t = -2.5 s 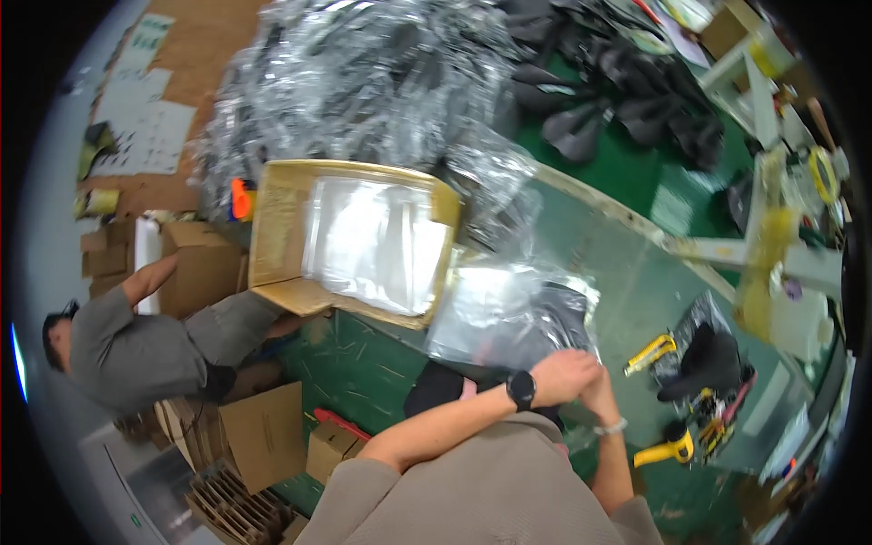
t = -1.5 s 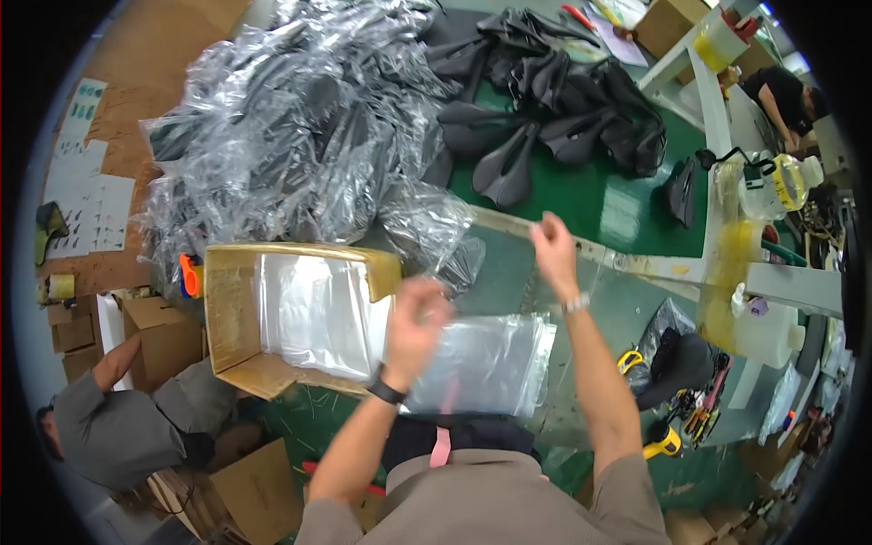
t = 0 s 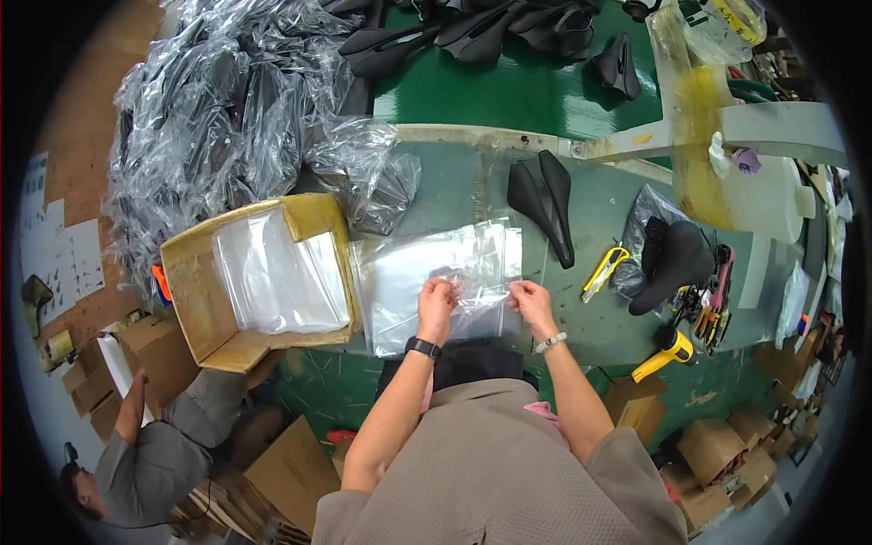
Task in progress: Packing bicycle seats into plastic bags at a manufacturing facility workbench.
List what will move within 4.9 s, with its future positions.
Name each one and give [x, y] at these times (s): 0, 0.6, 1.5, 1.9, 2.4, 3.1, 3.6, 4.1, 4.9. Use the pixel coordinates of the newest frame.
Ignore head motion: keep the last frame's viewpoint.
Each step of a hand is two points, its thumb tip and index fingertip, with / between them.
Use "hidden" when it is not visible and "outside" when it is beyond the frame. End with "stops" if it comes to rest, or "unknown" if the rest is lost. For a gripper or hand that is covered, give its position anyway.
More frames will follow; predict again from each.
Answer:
black bicycle saddle: [542, 202] [508, 257] [454, 201] [94, 170] hidden hidden hidden hidden hidden
clear plastic bag: [439, 286] [436, 286] [447, 226] [91, 160] hidden hidden hidden hidden hidden
black bicycle saddle: [477, 34] [477, 34] [477, 34] [477, 34] [450, 34] [534, 201] [525, 209] [527, 206] [489, 294]
clear plastic bag: hidden hidden [427, 290] [427, 290] [427, 290] [437, 290] [432, 282] [445, 285] [449, 285]
left hand: [452, 285]/[456, 279] [459, 271]/[466, 273] [471, 271]/[477, 273] [150, 184]/[167, 154] [509, 320]/[499, 305] [507, 297]/[501, 295] [476, 291]/[479, 295] [456, 280]/[459, 277] [444, 273]/[452, 275]
right hand: [513, 282]/[512, 283] [529, 300]/[546, 274] [484, 274]/[482, 263] [463, 203]/[465, 183] [478, 46]/[468, 33] [528, 231]/[541, 212] [486, 281]/[488, 285] [551, 232]/[570, 205] [518, 324]/[507, 293]

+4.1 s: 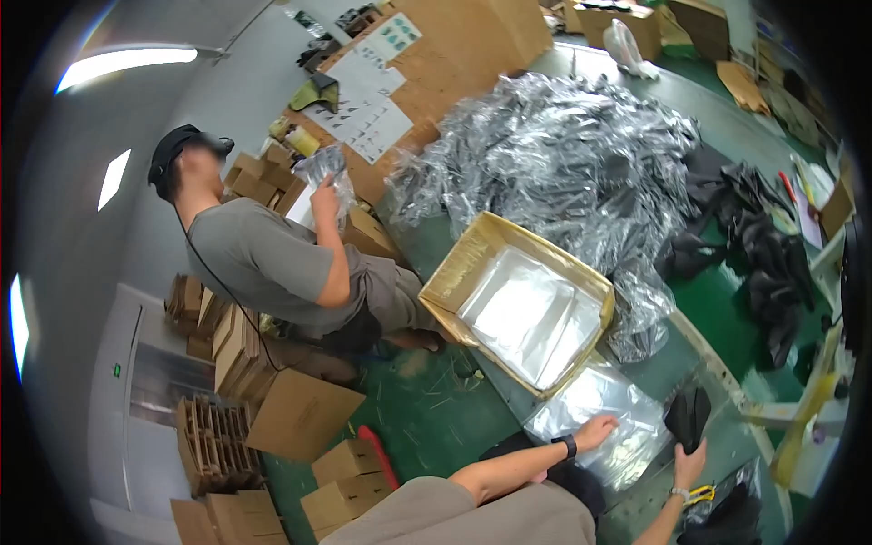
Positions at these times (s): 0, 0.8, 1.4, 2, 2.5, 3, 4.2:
black bicycle saddle: [687, 416] [627, 448] [679, 401] hidden hidden hidden hidden
clear plastic bag: [599, 422] [607, 424] [674, 411] hidden hidden hidden hidden
black bicycle saddle: [695, 255] [695, 255] [695, 255] [695, 255] [690, 249] [697, 375] [685, 397]
left hand: [613, 424]/[613, 425] [617, 412]/[616, 418] [638, 420]/[642, 423] [644, 338]/[644, 324] [623, 463]/[624, 453] [620, 343]/[623, 349] [630, 476]/[630, 462]
right hand: [684, 444]/[708, 435] [619, 483]/[635, 458] [656, 432]/[665, 426] [676, 380]/[683, 373] [701, 277]/[699, 257] [684, 399]/[698, 394] [673, 424]/[671, 431]

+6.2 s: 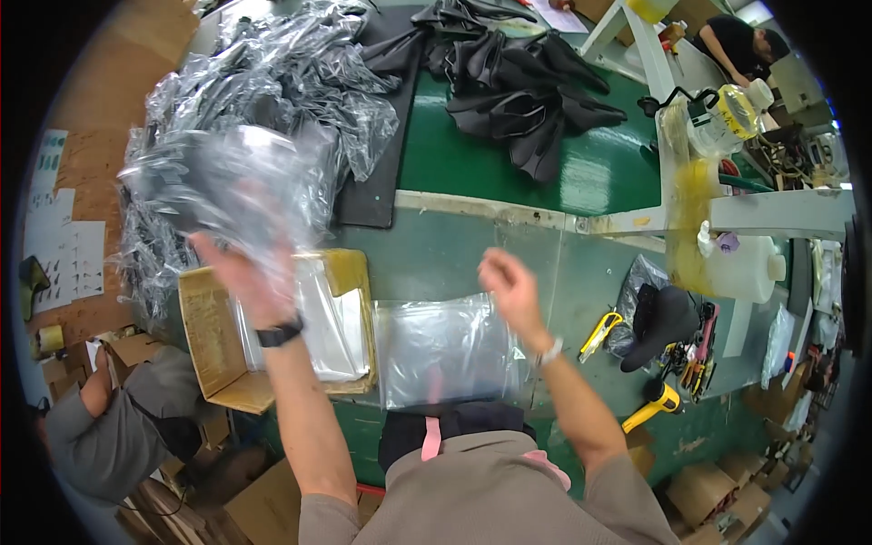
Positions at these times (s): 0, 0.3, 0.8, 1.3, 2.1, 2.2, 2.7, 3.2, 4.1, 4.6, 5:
black bicycle saddle: [538, 147] [523, 143] [496, 182] [546, 292] [514, 315] [535, 309] [466, 362] [505, 298] hidden hidden hidden
clear plastic bag: [447, 352] [447, 352] [447, 352] [450, 350] [443, 349] [450, 346] [439, 353] [506, 301] hidden hidden hidden
black bicycle saddle: hidden hidden hidden [494, 134] [494, 134] [494, 134] [494, 134] [494, 134] [494, 134] [461, 151] [537, 293]
left hand: [234, 232]/[257, 198] [465, 336]/[460, 325] [523, 366]/[510, 356] [508, 360]/[505, 359] [477, 346]/[482, 347] [457, 339]/[462, 335] [441, 332]/[445, 331] [508, 403]/[508, 398] [403, 281]/[405, 267] [516, 367]/[504, 358] [505, 357]/[502, 357]
right hand: [487, 272]/[489, 250] [539, 152]/[539, 139] [521, 211]/[517, 186] [554, 316]/[575, 297] [513, 351]/[521, 333] [529, 347]/[540, 331] [509, 382]/[516, 354] [539, 327]/[523, 344] [480, 180]/[489, 154] [480, 150]/[482, 154] [562, 253]/[549, 261]

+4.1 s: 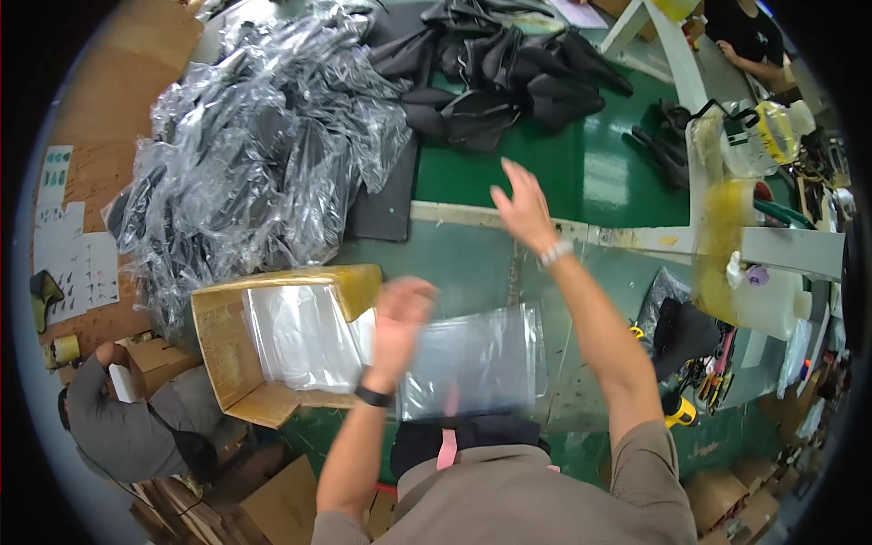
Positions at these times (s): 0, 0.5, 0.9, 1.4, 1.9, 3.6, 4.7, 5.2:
black bicycle saddle: [480, 119] [494, 161] [562, 311] [526, 290] [575, 301] [182, 217] hidden hidden
clear plastic bag: [470, 362] [470, 362] [464, 362] [449, 360] [467, 361] [203, 207] hidden hidden
black bicycle saddle: [561, 101] [561, 101] [561, 101] [561, 101] [561, 101] [561, 101] [554, 273] [568, 351]
left hand: [417, 305]/[419, 289] [533, 381]/[521, 372] [523, 370]/[519, 370] [504, 366]/[506, 363] [503, 370]/[501, 371] [201, 285]/[231, 239] [534, 373]/[526, 369] [515, 367]/[516, 367]
right hand: [498, 191]/[508, 163] [498, 160]/[500, 164] [584, 266]/[569, 274] [507, 332]/[540, 316] [573, 336]/[602, 322] [490, 346]/[481, 336] [571, 314]/[584, 298] [562, 385]/[581, 359]

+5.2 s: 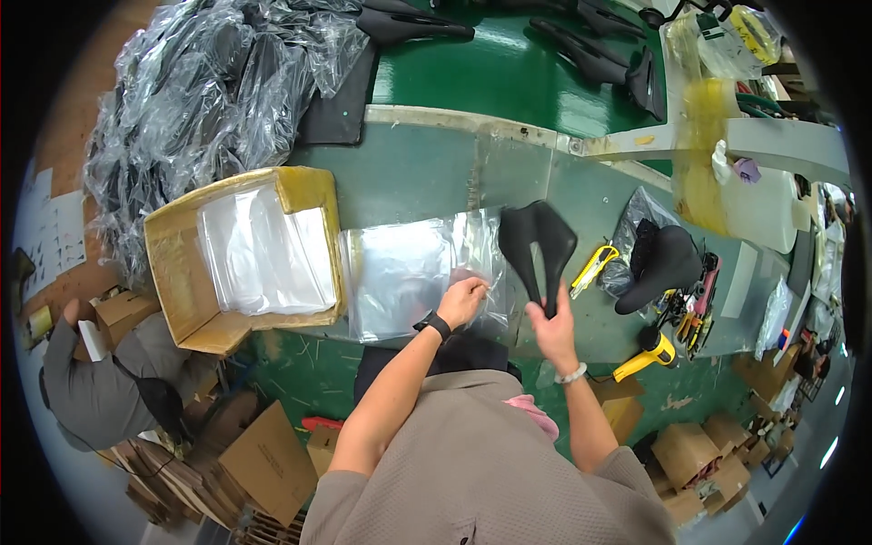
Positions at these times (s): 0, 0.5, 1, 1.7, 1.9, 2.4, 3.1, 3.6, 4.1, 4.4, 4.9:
black bicycle saddle: [537, 247] [489, 286] [505, 251] [229, 103] hidden hidden hidden hidden hidden hidden hidden
clear plastic bag: [425, 275] [427, 275] [490, 221] [241, 113] hidden hidden hidden hidden hidden hidden hidden
black bicycle saddle: [586, 54] [586, 54] [586, 54] [586, 54] [586, 54] [551, 56] [555, 252] [483, 279] [518, 244] [449, 207] hidden
clear plastic bag: hidden hidden [417, 266] [417, 266] [417, 266] [417, 266] [430, 271] [428, 275] [486, 262] [457, 226] hidden
left hand: [482, 286]/[484, 287] [438, 260]/[446, 262] [459, 310]/[463, 304] [213, 144]/[240, 126] [225, 151]/[243, 122] [498, 307]/[486, 297] [480, 281]/[482, 279] [442, 267]/[449, 269] [470, 333]/[473, 322] [462, 260]/[470, 274] [276, 162]/[288, 142]
right hand: [532, 302]/[554, 274] [511, 326]/[517, 292] [532, 300]/[524, 290] [486, 165]/[474, 151] [506, 88]/[521, 79] [537, 57]/[544, 67] [541, 285]/[548, 275] [509, 321]/[514, 281] [547, 265]/[530, 275] [478, 261]/[476, 243] [471, 125]/[483, 105]

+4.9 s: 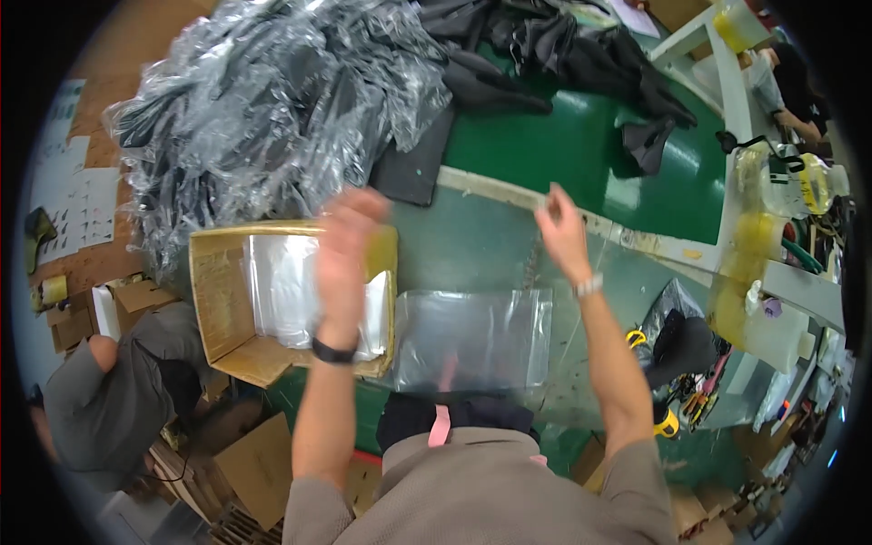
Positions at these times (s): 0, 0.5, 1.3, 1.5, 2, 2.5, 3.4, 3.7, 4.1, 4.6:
black bicycle saddle: [486, 86] [501, 112] [562, 271] [561, 272] [543, 368] [482, 376] [194, 90] hidden hidden hidden
clear plastic bag: [471, 339] [471, 339] [473, 339] [471, 340] [473, 340] [474, 371] [202, 77] hidden hidden hidden
black bicycle saddle: [647, 143] [647, 143] [647, 143] [647, 143] [647, 143] [647, 143] [647, 143] [594, 108] [588, 234] [595, 290]
left hand: [358, 233]/[369, 209] [542, 366]/[529, 355] [521, 352]/[519, 349] [511, 349]/[511, 345] [498, 337]/[501, 342] [549, 399]/[552, 392] [299, 182]/[330, 155] [530, 355]/[521, 341] [535, 356]/[530, 351] [516, 344]/[514, 342]
right hand: [536, 207]/[548, 185] [509, 134]/[527, 116] [562, 309]/[551, 312] [551, 304]/[541, 307] [539, 393]/[552, 374] [528, 397]/[536, 383] [579, 183]/[587, 162] [613, 132]/[606, 109] [565, 253]/[594, 235] [567, 314]/[583, 306]

